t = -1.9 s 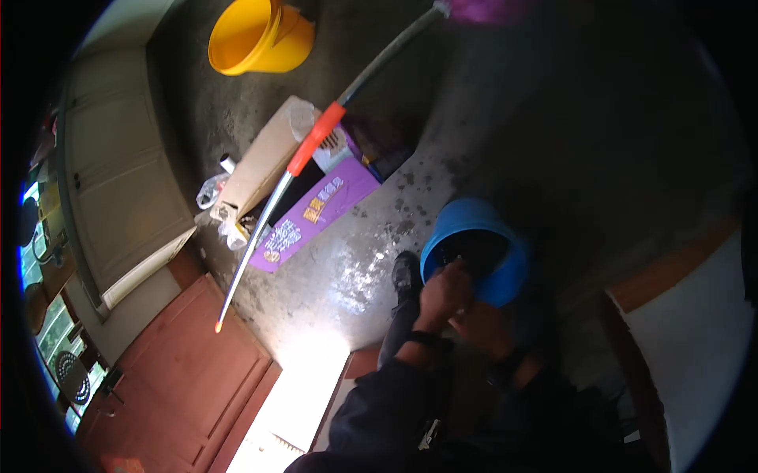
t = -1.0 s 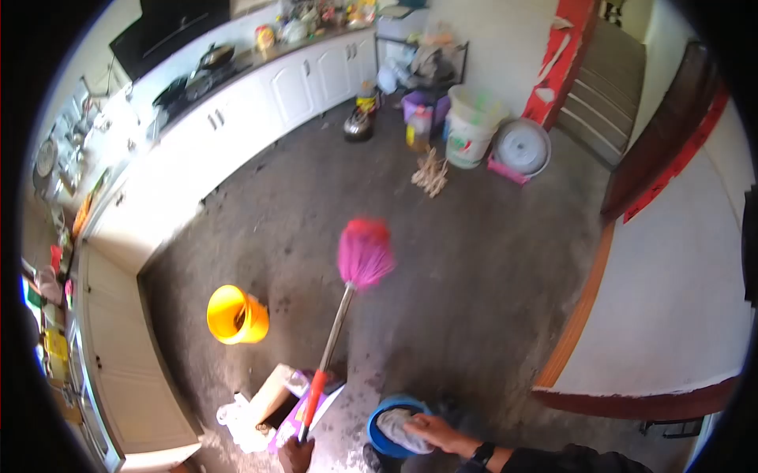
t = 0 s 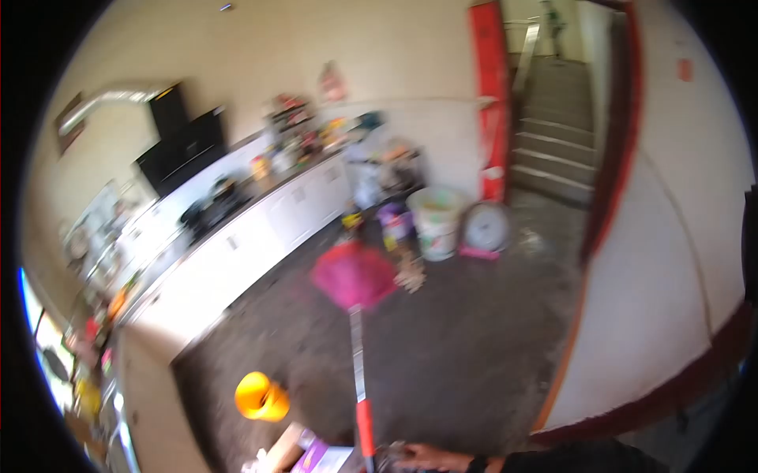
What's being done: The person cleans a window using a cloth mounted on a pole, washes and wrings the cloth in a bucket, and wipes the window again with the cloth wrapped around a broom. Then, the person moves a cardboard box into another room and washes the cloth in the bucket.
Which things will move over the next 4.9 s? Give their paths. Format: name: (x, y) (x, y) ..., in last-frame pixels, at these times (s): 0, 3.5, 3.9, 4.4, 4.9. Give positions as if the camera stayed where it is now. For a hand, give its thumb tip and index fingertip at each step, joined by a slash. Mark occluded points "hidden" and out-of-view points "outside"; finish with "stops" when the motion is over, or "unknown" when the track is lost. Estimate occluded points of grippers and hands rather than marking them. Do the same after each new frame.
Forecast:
long-handled pink broom with orange grip: (365, 428) (290, 388) (304, 394) (352, 372) (361, 369)
grey-white cloth: (397, 456) (357, 378) (369, 392) (411, 356) (424, 340)
left hand: (387, 472)/(387, 466) (344, 400)/(347, 406) (347, 402)/(349, 410) (401, 363)/(405, 371) (411, 357)/(414, 362)
right hand: (396, 463)/(394, 454) (371, 358)/(367, 353) (489, 266)/(491, 263) (460, 267)/(459, 270) (429, 353)/(422, 358)

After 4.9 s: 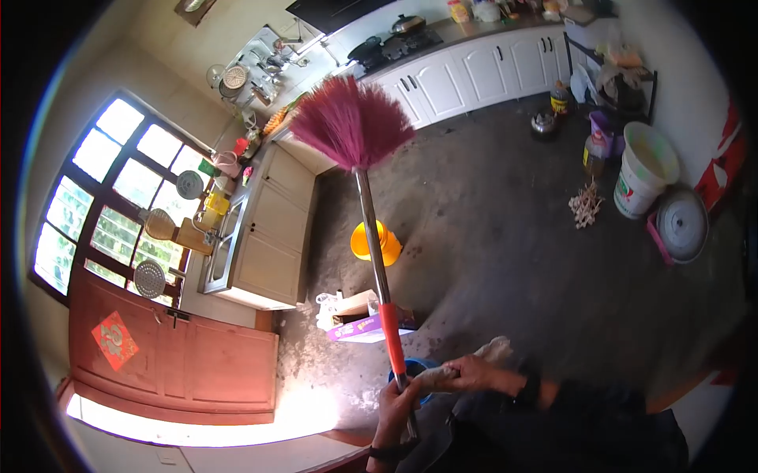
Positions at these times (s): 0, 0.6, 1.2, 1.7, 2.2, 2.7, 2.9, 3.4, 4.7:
long-handled pink broom with orange grip: (392, 338) (374, 355) (335, 354) (330, 331) (333, 296) (316, 243) (351, 251) (357, 282) (349, 283)
grey-white cloth: (456, 370) (402, 396) (370, 380) (348, 361) (368, 318) (390, 271) (407, 262) (383, 318) (417, 317)
left hand: (418, 380)/(418, 385) (396, 396)/(399, 402) (356, 385)/(359, 392) (344, 368)/(350, 369) (356, 324)/(361, 327) (338, 274)/(340, 281) (370, 282)/(375, 284) (373, 315)/(373, 314) (372, 311)/(374, 316)
right hand: (440, 388)/(442, 378) (453, 363)/(456, 351) (365, 389)/(368, 379) (349, 362)/(347, 353) (356, 316)/(360, 311) (380, 274)/(383, 273) (384, 285)/(387, 282) (369, 312)/(376, 308) (508, 269)/(515, 264)

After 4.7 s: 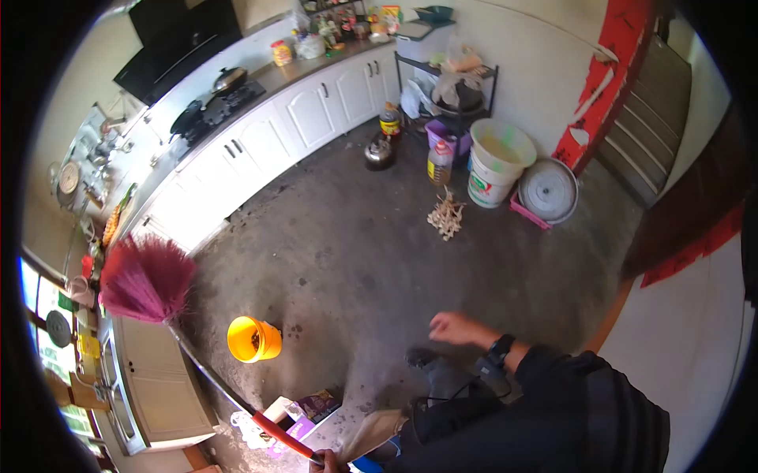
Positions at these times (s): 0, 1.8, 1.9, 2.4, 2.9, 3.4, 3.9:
long-handled pink broom with orange grip: (283, 436) hidden (266, 434) (271, 451) (251, 434) (219, 388) (167, 354)
grey-white cloth: (373, 432) hidden (355, 428) (334, 455) (314, 434) (279, 392) (219, 358)

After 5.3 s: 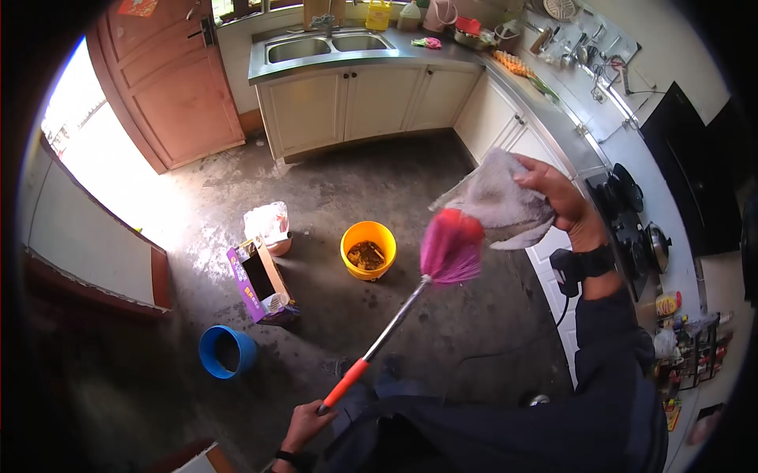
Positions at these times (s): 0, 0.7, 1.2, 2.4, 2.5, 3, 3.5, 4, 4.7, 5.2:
long-handled pink broom with orange grip: (346, 382) (314, 371) (282, 360) (301, 356) (320, 330) (476, 132) outside outside outside outside
grey-white cloth: (497, 199) (370, 222) (347, 158) (381, 146) (411, 125) (538, 13) hidden hidden outside outside
left hand: (336, 413)/(324, 414) (305, 403)/(300, 410) (278, 395)/(276, 399) (302, 390)/(303, 393) (317, 366)/(320, 370) (473, 169)/(479, 187) outside/(538, 5) (515, 86)/(511, 90) outside outside
right hand: (519, 180)/(494, 163) (388, 286)/(378, 269) (371, 272)/(357, 276) (439, 142)/(438, 145) (444, 161)/(440, 161) (485, 245)/(471, 245) (487, 160)/(481, 167) (520, 41)/(515, 50) (513, 11)/(503, 8) outside

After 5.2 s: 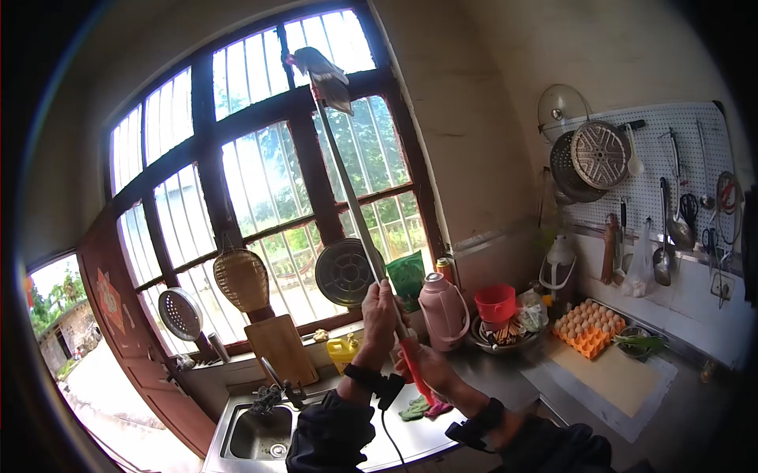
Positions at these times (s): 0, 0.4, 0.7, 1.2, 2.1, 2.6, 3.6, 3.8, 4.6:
long-handled pink broom with orange grip: (323, 118) (366, 111) (407, 100) (416, 103) (368, 108) (396, 115) (385, 123) (381, 113) (275, 129)
grey-white cloth: (323, 77) (370, 71) (401, 63) (412, 66) (371, 65) (386, 75) (383, 89) (380, 74) (262, 96)
left hand: (383, 282)/(391, 282) (399, 221)/(398, 221) (429, 189)/(427, 189) (439, 193)/(436, 193) (376, 166)/(371, 167) (423, 209)/(411, 204) (435, 241)/(432, 239) (423, 220)/(416, 215) (298, 197)/(281, 190)
right hand: (409, 346)/(396, 357) (423, 296)/(414, 305) (458, 253)/(445, 261) (457, 251)/(450, 257) (406, 214)/(398, 225) (442, 260)/(433, 271) (460, 296)/(460, 312) (448, 279)/(442, 291) (325, 247)/(315, 268)

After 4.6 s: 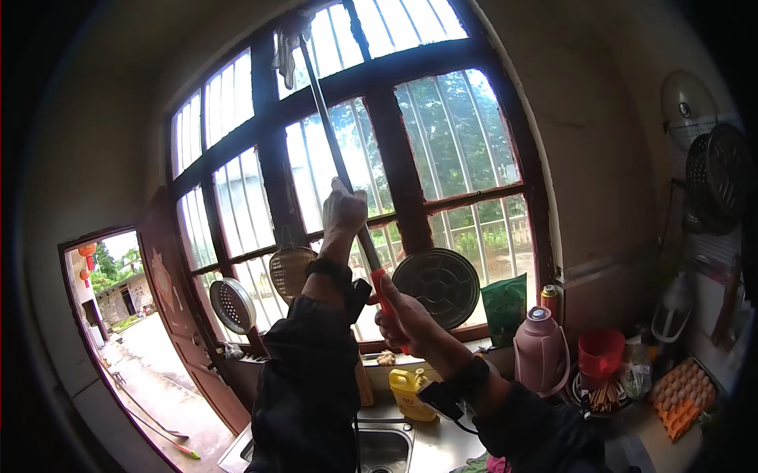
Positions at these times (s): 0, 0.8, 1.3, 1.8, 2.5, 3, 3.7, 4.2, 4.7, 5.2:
long-handled pink broom with orange grip: (316, 89) (281, 131) (337, 141) (306, 136) (335, 109) (319, 198) (315, 210) (332, 271) (350, 250) (351, 285)
grey-white cloth: (290, 41) (268, 82) (305, 117) (301, 81) (346, 50) (300, 136) (313, 144) (282, 220) (308, 211) (320, 237)
left hand: (360, 192)/(336, 181) (332, 268)/(311, 249) (389, 330)/(365, 305) (355, 290)/(337, 267) (404, 405)/(425, 401) (405, 469)/(411, 467) (386, 449)/(384, 437) outside outside outside
right hand: (390, 280)/(373, 307) (353, 344)/(347, 368) (404, 408)/(391, 427) (379, 384)/(369, 411) outside outside outside outside outside unknown

